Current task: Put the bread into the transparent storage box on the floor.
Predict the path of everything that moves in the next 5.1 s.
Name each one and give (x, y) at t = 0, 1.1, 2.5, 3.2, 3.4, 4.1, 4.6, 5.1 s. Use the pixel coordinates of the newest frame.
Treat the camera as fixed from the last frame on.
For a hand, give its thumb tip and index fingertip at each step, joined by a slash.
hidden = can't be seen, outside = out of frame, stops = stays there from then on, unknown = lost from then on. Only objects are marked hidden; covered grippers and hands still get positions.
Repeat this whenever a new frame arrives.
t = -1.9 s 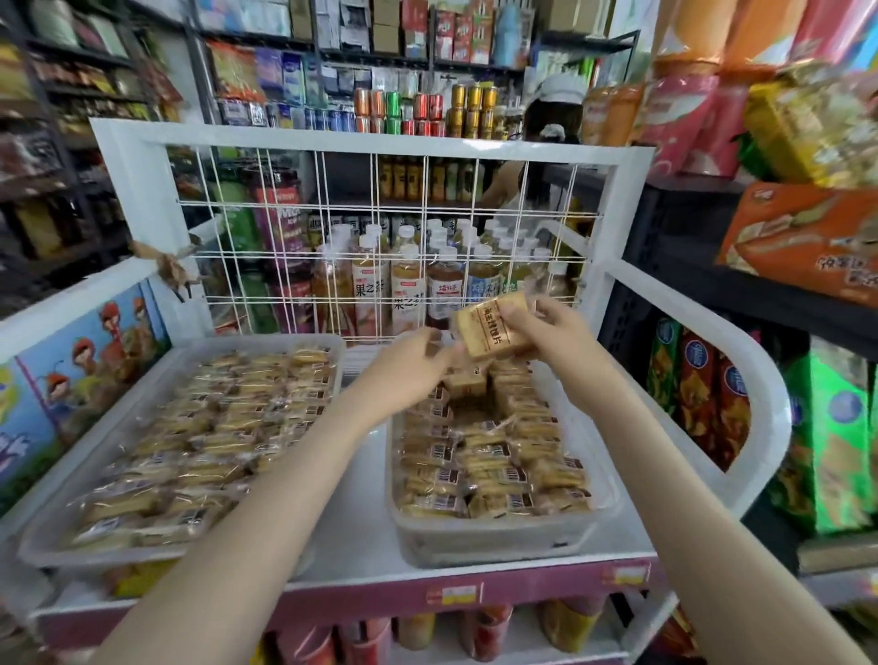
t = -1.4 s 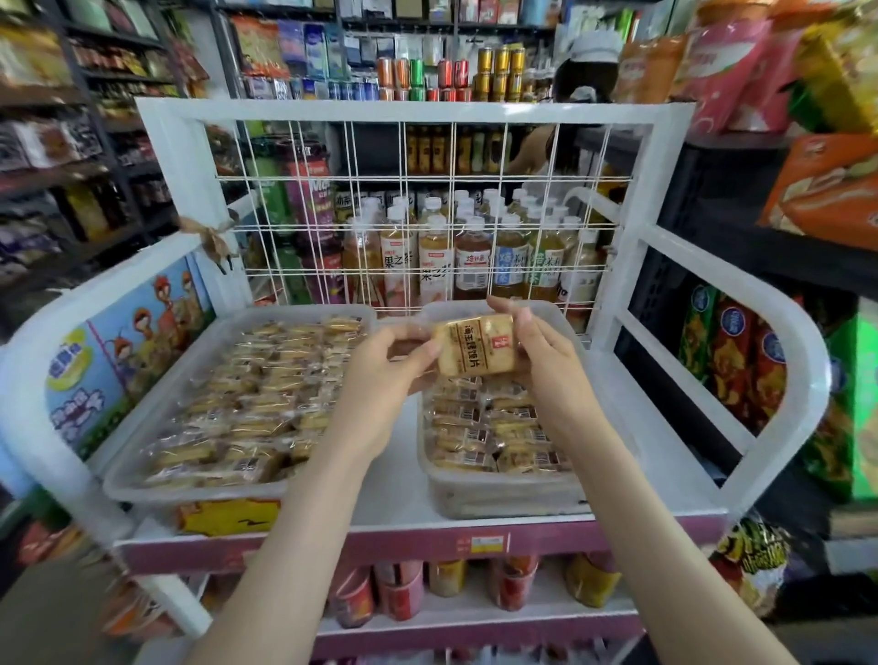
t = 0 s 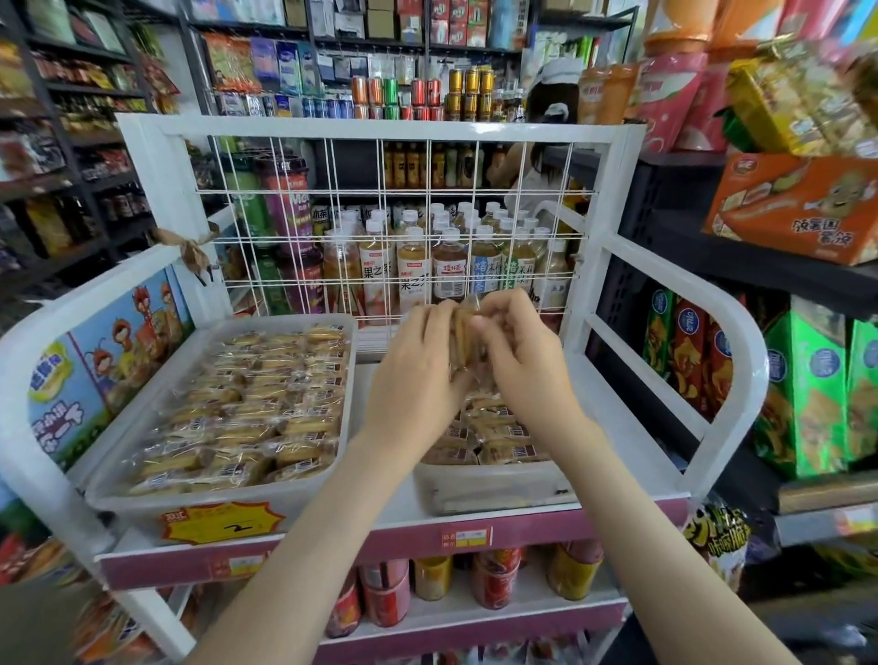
wrapped bread with brown label: (466, 340) (444, 339) (486, 372) (485, 383) (485, 383) (485, 383) hidden hidden
wrapped bread with brown label: hidden hidden hidden (467, 352) (468, 349) (477, 338) (489, 322) (510, 440)
left hand: (473, 369)/(452, 302) (429, 355)/(416, 313) (481, 395)/(446, 358) (468, 370)/(435, 329) (469, 369)/(438, 327) (451, 354)/(438, 328) (463, 308)/(476, 325) (467, 430)/(457, 421)
right hand: (473, 318)/(476, 314) (488, 344)/(485, 301) (486, 372)/(471, 352) (472, 363)/(465, 330) (472, 357)/(471, 337) (484, 322)/(493, 320) (508, 309)/(509, 290) (570, 421)/(557, 433)

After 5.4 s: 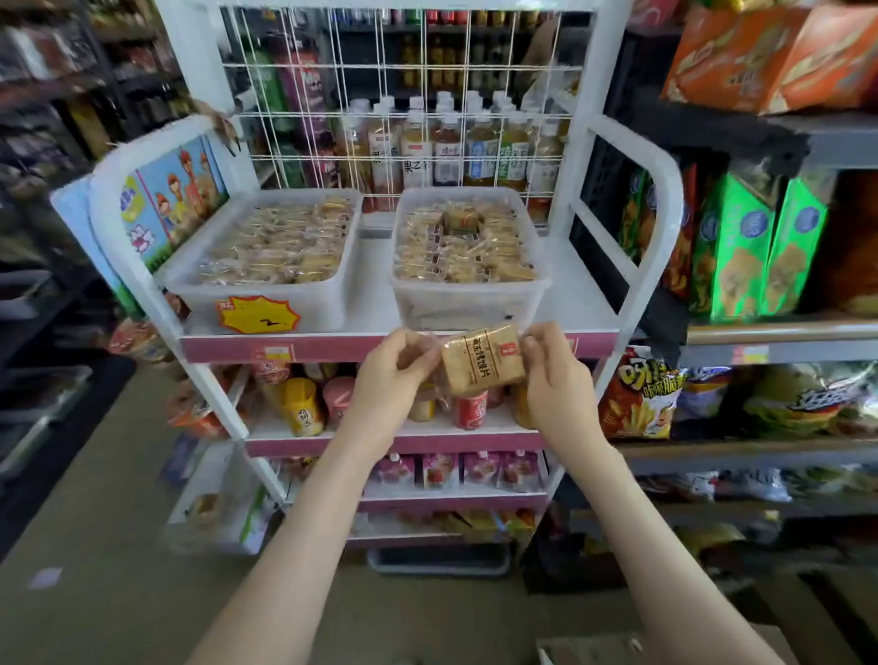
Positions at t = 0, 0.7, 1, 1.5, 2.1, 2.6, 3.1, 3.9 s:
wrapped bread with brown label: (481, 361) (422, 370) (417, 369) (390, 368) (396, 366) (373, 372) (402, 347) (460, 138)
left hand: (433, 346)/(436, 353) (357, 355)/(356, 370) (358, 355)/(354, 363) (415, 382)/(382, 330) (387, 413)/(376, 343) (375, 394)/(349, 361) (395, 362)/(351, 322) (443, 103)/(434, 126)
right hand: (528, 339)/(520, 347) (487, 348)/(473, 361) (480, 347)/(468, 363) (465, 340)/(445, 343) (445, 357)/(438, 360) (427, 378)/(409, 336) (464, 351)/(467, 289) (440, 176)/(453, 138)

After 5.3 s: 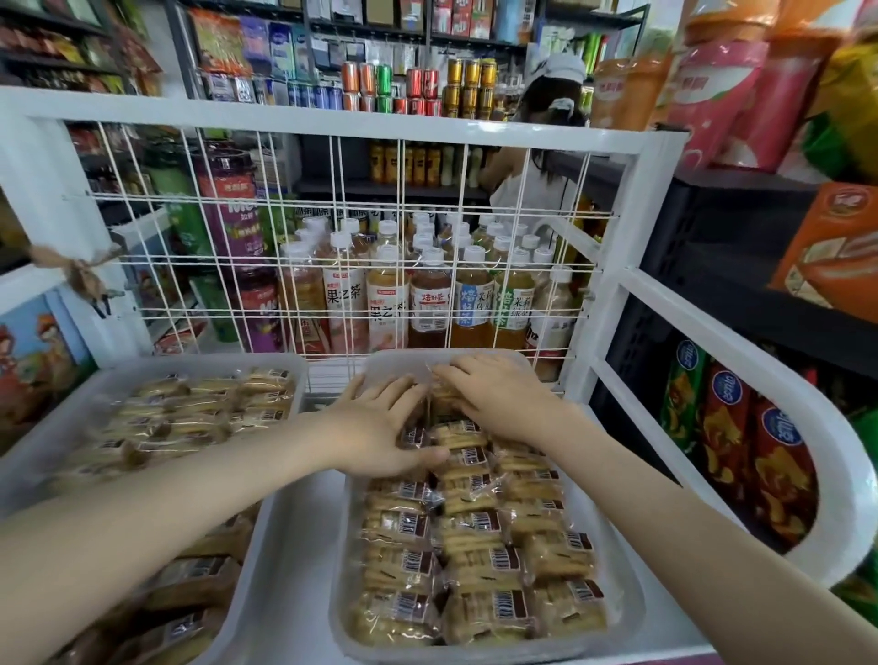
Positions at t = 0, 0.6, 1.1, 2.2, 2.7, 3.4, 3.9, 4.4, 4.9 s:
wrapped bread with pale green label: (447, 394) (465, 366) (573, 446) outside outside hidden outside outside outside
left hand: (448, 447)/(429, 379) (449, 455)/(438, 384) (482, 466)/(474, 415) outside outside outside outside outside outside
right hand: (454, 390)/(429, 355) (465, 359)/(466, 339) (583, 401)/(597, 368) outside outside outside outside outside outside

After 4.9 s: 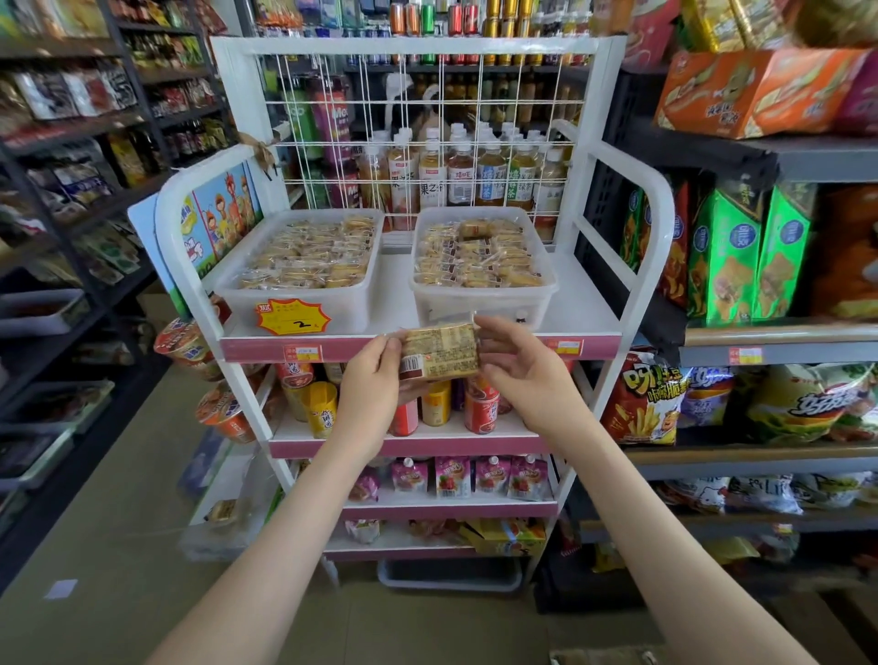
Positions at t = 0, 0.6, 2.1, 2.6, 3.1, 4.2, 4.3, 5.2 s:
wrapped bread with pale green label: (439, 351) (516, 191) (470, 222) (473, 229) (472, 227) (472, 227) (472, 227) hidden
wrapped bread with brown label: (475, 229) (475, 229) (475, 229) (475, 229) (475, 229) (485, 195) (484, 188) (529, 380)
left hand: (393, 341)/(417, 337) (491, 161)/(487, 166) (461, 245)/(445, 235) (463, 242)/(450, 223) (464, 242)/(449, 223) (473, 238)/(451, 231) (473, 237)/(451, 229) (488, 370)/(493, 384)
right hand: (486, 371)/(473, 322) (477, 241)/(524, 154) (468, 226)/(479, 245) (470, 227)/(472, 239) (467, 228)/(468, 244) (484, 190)/(481, 172) (486, 184)/(485, 165) (570, 358)/(558, 355)

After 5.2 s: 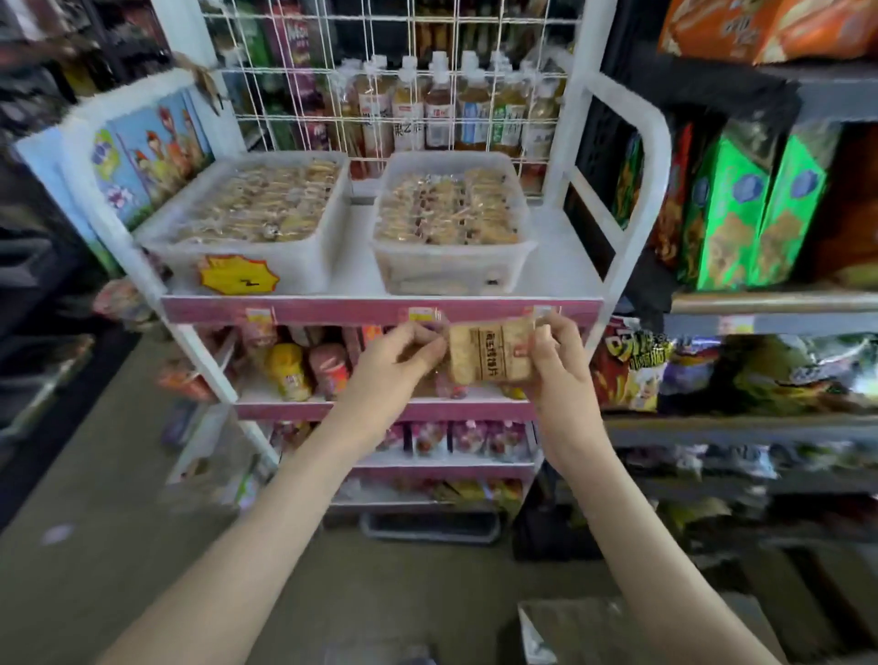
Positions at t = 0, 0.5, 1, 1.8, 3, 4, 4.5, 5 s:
wrapped bread with brown label: (490, 351) (424, 435) (383, 440) (355, 482) (370, 433) (437, 247) (450, 100) (455, 161)
left hand: (442, 340)/(446, 356) (369, 422)/(372, 446) (333, 426)/(339, 440) (353, 412)/(354, 417) (345, 414)/(354, 409) (455, 235)/(432, 216) (426, 142)/(415, 125) (434, 196)/(423, 171)
right hand: (536, 327)/(522, 324) (476, 410)/(461, 423) (439, 408)/(425, 409) (379, 428)/(371, 424) (419, 421)/(412, 408) (465, 268)/(475, 163) (449, 114)/(470, 85) (458, 172)/(457, 153)

